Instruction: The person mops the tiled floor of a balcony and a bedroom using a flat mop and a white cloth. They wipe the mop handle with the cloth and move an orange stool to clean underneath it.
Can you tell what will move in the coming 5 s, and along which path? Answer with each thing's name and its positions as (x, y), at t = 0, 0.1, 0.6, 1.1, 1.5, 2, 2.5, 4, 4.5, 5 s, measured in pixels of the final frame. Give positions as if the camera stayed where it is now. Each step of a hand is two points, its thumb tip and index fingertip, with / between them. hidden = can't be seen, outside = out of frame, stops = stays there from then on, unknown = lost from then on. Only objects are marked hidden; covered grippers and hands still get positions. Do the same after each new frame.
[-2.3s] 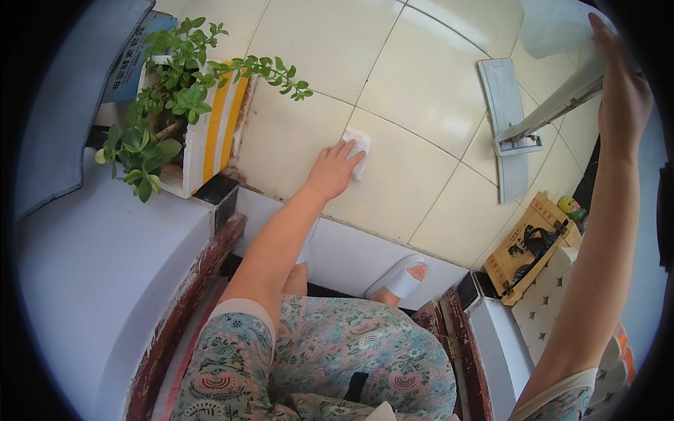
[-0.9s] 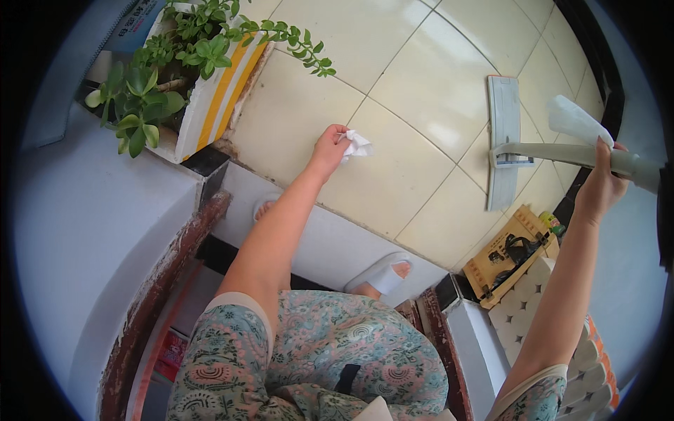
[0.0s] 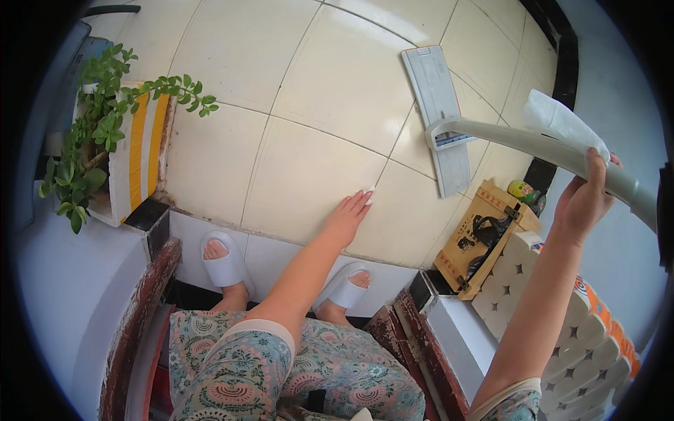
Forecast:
flat mop with grey handle: (558, 153) (568, 156) (658, 212) hidden hidden hidden hidden hidden hidden hidden
small crumpled white tissue: (369, 196) (365, 206) (296, 241) hidden hidden hidden hidden hidden hidden hidden
white cloth wipe: (561, 121) (560, 122) (628, 154) hidden hidden hidden hidden hidden hidden hidden
left hand: (353, 218)/(368, 202) (347, 220)/(363, 208) (288, 240)/(295, 231) unknown
right hand: (595, 150)/(603, 150) (592, 148)/(601, 148) (651, 177)/(654, 178) unknown

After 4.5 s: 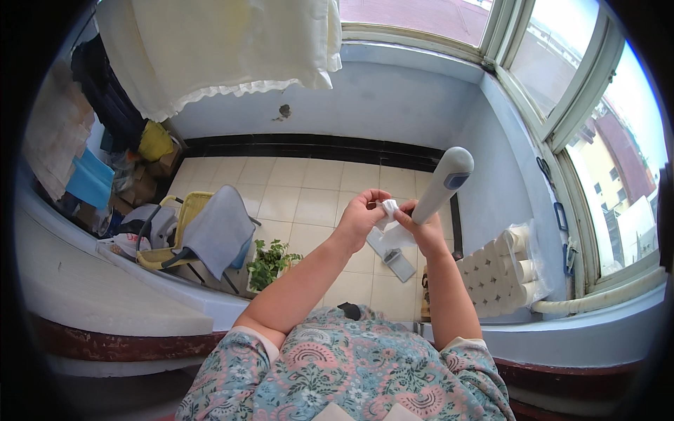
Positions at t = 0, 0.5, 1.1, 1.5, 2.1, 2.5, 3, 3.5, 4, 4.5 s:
flat mop with grey handle: (421, 215) (410, 203) (377, 203) (387, 222) (365, 281) (311, 333) (268, 386) (313, 420) outside outside
small crumpled white tissue: (388, 208) (361, 188) hidden hidden hidden hidden hidden hidden hidden hidden
white cloth wipe: (396, 236) (377, 210) (424, 220) (414, 261) (375, 281) (318, 313) (288, 359) (330, 383) (306, 400) outside
left hand: (387, 207)/(389, 196) (367, 174)/(375, 164) (378, 154)/(368, 156) (379, 188)/(377, 198) (395, 259)/(387, 270) (294, 345)/(289, 350) outside outside outside outside
right hand: (396, 213)/(399, 212) (386, 202)/(388, 198) (441, 221)/(445, 213) (431, 258)/(423, 258) (367, 272)/(362, 276) (329, 307)/(326, 308) (296, 351)/(298, 352) (342, 383)/(338, 383) (315, 397)/(318, 397) outside/(269, 418)

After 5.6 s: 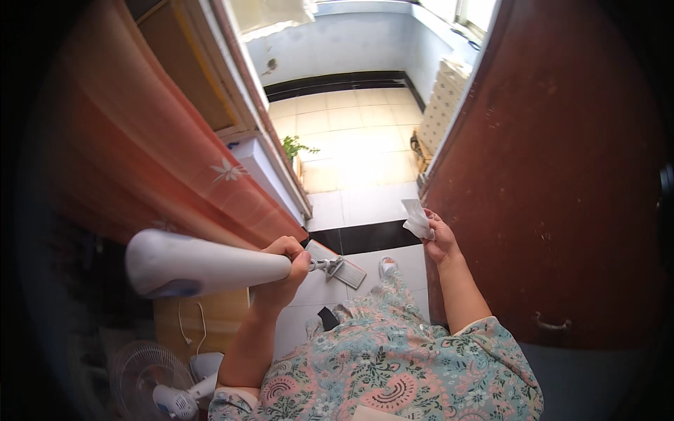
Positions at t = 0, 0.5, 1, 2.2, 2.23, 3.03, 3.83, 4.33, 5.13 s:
flat mop with grey handle: (300, 264) (395, 259) (419, 318) (256, 363) (257, 360) (197, 284) (201, 249) (212, 198) (220, 258)
white cloth wipe: (416, 219) (545, 338) (557, 365) (401, 311) (400, 305) (302, 159) (297, 116) (257, 36) (258, 42)
red-brown and pale yellow door: (548, 179) (594, 210) (601, 192) (438, 91) (436, 92) (344, 55) (346, 36) (344, 16) (334, 91)
left hand: (306, 253)/(299, 262) (420, 253)/(409, 256) (437, 312)/(430, 314) (270, 351)/(271, 359) (268, 347)/(269, 356) (163, 284)/(167, 294) (203, 234)/(202, 238) (218, 182)/(217, 191) (219, 239)/(218, 245)
right hand: (426, 219)/(422, 211) (573, 330)/(566, 334) (591, 353)/(595, 326) (385, 277)/(389, 266) (379, 270)/(383, 259) (273, 132)/(283, 132) (273, 93)/(281, 94) (257, 21)/(244, 17) (254, 23)/(239, 22)

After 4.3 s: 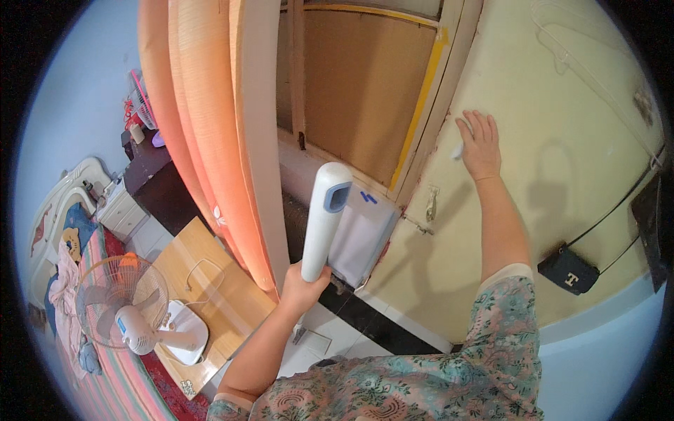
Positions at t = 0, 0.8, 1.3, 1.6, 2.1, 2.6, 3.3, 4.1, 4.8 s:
flat mop with grey handle: (311, 276) (284, 337) outside outside outside (215, 396) (190, 353) (147, 379) (141, 414)
white cloth wipe: (458, 153) (452, 151) (400, 274) (363, 354) (224, 401) (189, 382) (174, 347) (139, 376) (131, 408)
red-brown and pale yellow door: (527, 179) outside stops
wooden folding table: (200, 305) (200, 305) (200, 305) (200, 305) (200, 305) (200, 305) (207, 316) (229, 308) (237, 308)
white desk fan: (135, 326) (135, 326) (135, 326) (135, 326) (135, 326) (135, 326) (140, 360) (158, 363) (162, 339)
left hand: (326, 270)/(318, 271) (295, 326)/(289, 325) outside outside outside (192, 384)/(187, 383) (175, 348)/(171, 349) (134, 374)/(136, 376) (127, 408)/(130, 409)
right hand: (469, 136)/(462, 120) (462, 128)/(452, 115) (395, 261)/(393, 255) (354, 341)/(352, 336) (224, 388)/(211, 380) (213, 325)/(210, 327) (249, 291)/(254, 288) (261, 275)/(261, 272) (257, 277)/(260, 272)

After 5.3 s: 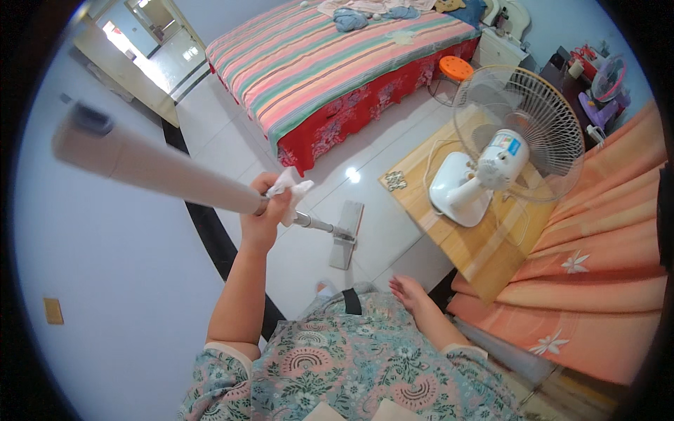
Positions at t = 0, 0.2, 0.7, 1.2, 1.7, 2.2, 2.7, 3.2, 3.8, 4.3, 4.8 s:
flat mop with grey handle: (284, 214) (245, 231) (259, 251) (334, 263) (276, 226) (257, 121) (349, 40) (411, 17) (461, 11) (495, 20) (500, 16)
white cloth wipe: (291, 193) (228, 219) (204, 240) (281, 247) (205, 207) (170, 94) outside outside outside outside outside
left hand: (284, 186)/(283, 184) (223, 216)/(221, 210) (197, 246)/(197, 230) (276, 257)/(269, 224) (204, 211)/(196, 191) (158, 107)/(165, 89) outside outside outside outside outside
right hand: (395, 275)/(391, 277) (321, 251)/(313, 262) (314, 239)/(314, 242) (377, 257)/(378, 258) (323, 217)/(326, 218) (324, 127)/(324, 129) (389, 71)/(390, 72) (428, 54)/(427, 55) (472, 43)/(472, 44) (494, 41)/(492, 42) (499, 38)/(499, 41)

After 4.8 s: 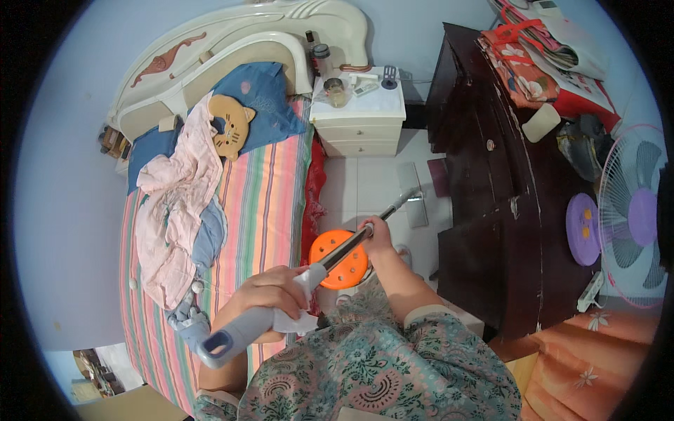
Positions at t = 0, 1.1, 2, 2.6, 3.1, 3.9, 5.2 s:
flat mop with grey handle: (345, 248) (392, 147) (341, 220) (310, 215) (278, 222) (214, 242) (219, 278)
white cloth wipe: (298, 316) (403, 139) (274, 235) (251, 259) (200, 253) (176, 251) (198, 297)
left hand: (298, 334)/(297, 317) (417, 147)/(402, 143) (272, 245)/(263, 238) (252, 266)/(238, 268) (190, 254)/(190, 261) (173, 251)/(172, 247) (193, 297)/(192, 290)
right hand: (368, 219)/(371, 220) (389, 143)/(395, 142) (359, 207)/(376, 211) (321, 200)/(332, 195) (304, 199)/(306, 212) (409, 268)/(407, 266) (323, 261)/(322, 259)

